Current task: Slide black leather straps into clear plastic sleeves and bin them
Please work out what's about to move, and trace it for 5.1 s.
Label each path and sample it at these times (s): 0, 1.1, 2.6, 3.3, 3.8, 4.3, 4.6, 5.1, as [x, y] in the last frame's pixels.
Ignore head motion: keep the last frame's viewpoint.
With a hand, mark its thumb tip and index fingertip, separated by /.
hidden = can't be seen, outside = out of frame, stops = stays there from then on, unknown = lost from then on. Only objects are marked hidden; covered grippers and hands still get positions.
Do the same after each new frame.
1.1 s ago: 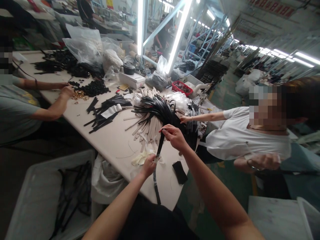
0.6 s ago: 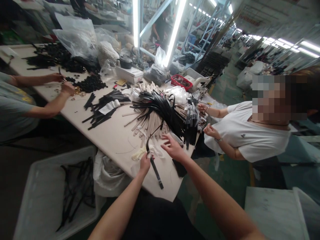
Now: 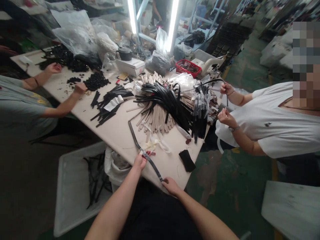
black leather strap: [144, 154] [145, 165] hidden hidden hidden hidden hidden hidden
black leather strap: hidden hidden [166, 113] [181, 128] [186, 196] [171, 192] [171, 194] [172, 195]
clear plastic sleeve: [148, 159] [138, 150] hidden hidden hidden hidden hidden hidden
left hand: [145, 151]/[146, 149] [139, 150]/[139, 149] [155, 126]/[156, 126] [151, 133]/[152, 133] [160, 159]/[158, 155] [162, 156]/[163, 154] [159, 154]/[161, 155] [163, 164]/[163, 170]
right hand: [163, 183]/[164, 183] [153, 186]/[152, 191] [165, 118]/[166, 119] [200, 127]/[197, 124] [164, 155]/[168, 160] [165, 166]/[164, 166] [164, 169]/[155, 176] [158, 176]/[155, 180]

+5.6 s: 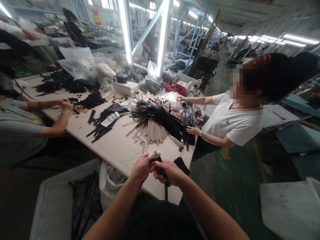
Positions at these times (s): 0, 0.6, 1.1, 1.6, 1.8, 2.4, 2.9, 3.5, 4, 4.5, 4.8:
black leather strap: [166, 180] [165, 181] [164, 182] [155, 165] [151, 159] [156, 167] [164, 169] [160, 171] [156, 165] [160, 163] [163, 165]
clear plastic sleeve: hidden hidden hidden [144, 143] [137, 141] [137, 144] [157, 158] [148, 146] [143, 145] [146, 150] [150, 155]
left hand: [156, 152]/[159, 154] [154, 152]/[156, 155] [158, 157]/[160, 163] [149, 147]/[151, 149] [146, 147]/[148, 147] [146, 149]/[153, 152] [167, 169]/[170, 179] [150, 143]/[158, 149] [148, 145]/[154, 150] [152, 150]/[163, 153] [162, 159]/[169, 157]
right hand: [156, 162]/[152, 170] [155, 163]/[152, 172] [151, 169]/[151, 168] [151, 156]/[150, 162] [150, 157]/[150, 165] [156, 163]/[154, 169] [161, 164]/[161, 169] [156, 161]/[156, 167] [155, 160]/[155, 165] [160, 159]/[162, 168] [161, 161]/[161, 167]

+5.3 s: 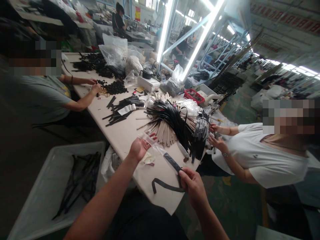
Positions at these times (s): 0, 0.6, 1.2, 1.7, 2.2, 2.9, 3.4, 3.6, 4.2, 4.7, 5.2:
black leather strap: [181, 179] [161, 172] [167, 178] [169, 177] [170, 179] [174, 180] [175, 176] [175, 176] [171, 173] [171, 176] [172, 180]
clear plastic sleeve: [160, 149] [157, 159] [155, 158] [157, 157] [158, 160] [159, 157] [159, 150] [160, 155] [161, 157] [160, 154] [164, 161]
left hand: [145, 134]/[150, 131] [146, 160]/[155, 165] [161, 159]/[166, 163] [163, 164]/[163, 176] [163, 163]/[162, 175] [163, 159]/[162, 169] [162, 154]/[161, 164] [164, 157]/[164, 167] [161, 148]/[162, 152] [168, 157]/[171, 163] [166, 158]/[169, 162]
right hand: [181, 171]/[180, 176] [163, 167]/[162, 171] [164, 168]/[162, 174] [166, 167]/[164, 175] [167, 168]/[165, 176] [168, 164]/[166, 173] [171, 165]/[168, 173] [172, 164]/[170, 172] [169, 168]/[168, 175] [168, 168]/[167, 175] [168, 170]/[168, 180]

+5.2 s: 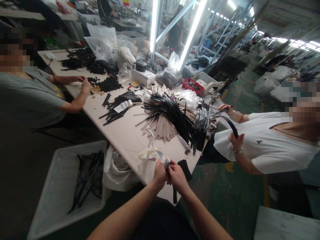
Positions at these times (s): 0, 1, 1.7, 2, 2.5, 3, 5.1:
black leather strap: [170, 176] hidden [165, 167] [166, 163] [165, 168] [161, 169] hidden
clear plastic sleeve: [162, 157] hidden [166, 182] [167, 181] [165, 181] [161, 175] hidden
right hand: [166, 166]/[166, 175] [166, 165]/[164, 168] [162, 152]/[158, 157] [164, 154]/[160, 161] [163, 155]/[158, 158] [157, 136]/[157, 141] [159, 143]/[159, 146]

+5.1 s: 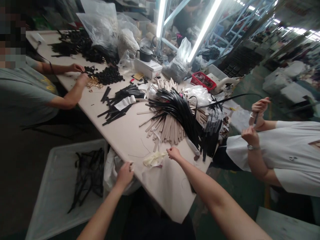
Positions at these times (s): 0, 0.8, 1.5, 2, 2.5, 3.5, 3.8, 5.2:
black leather strap: hidden [183, 121] [172, 173] [181, 180] [183, 193] [186, 193] [189, 194] [187, 182]
left hand: [132, 171]/[133, 166] [149, 157]/[147, 160] [172, 149]/[172, 151] [170, 163]/[170, 163] [177, 163]/[178, 164] [179, 155]/[177, 155] unknown
right hand: [168, 150]/[168, 153] [186, 129]/[186, 129] [175, 182]/[173, 181] [188, 146]/[186, 148] [180, 166]/[178, 167] [184, 165]/[180, 169] [181, 166]/[179, 170] [181, 169]/[180, 176]

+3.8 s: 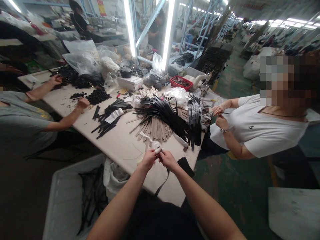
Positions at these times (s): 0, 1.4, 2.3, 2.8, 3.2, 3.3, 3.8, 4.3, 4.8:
black leather strap: [167, 173] [166, 165] [166, 168] [160, 161] [158, 168] [161, 169] [163, 172] [167, 176] [163, 176]
clear plastic sleeve: [156, 147] [152, 148] [144, 155] [146, 156] [145, 146] [170, 187] stops
right hand: [159, 153]/[159, 157] [160, 156]/[160, 162] [160, 161]/[160, 168] [161, 162]/[163, 167] [160, 171]/[161, 173] [156, 158]/[156, 162] [153, 151]/[151, 155] [154, 153]/[154, 159] [152, 154]/[150, 158]

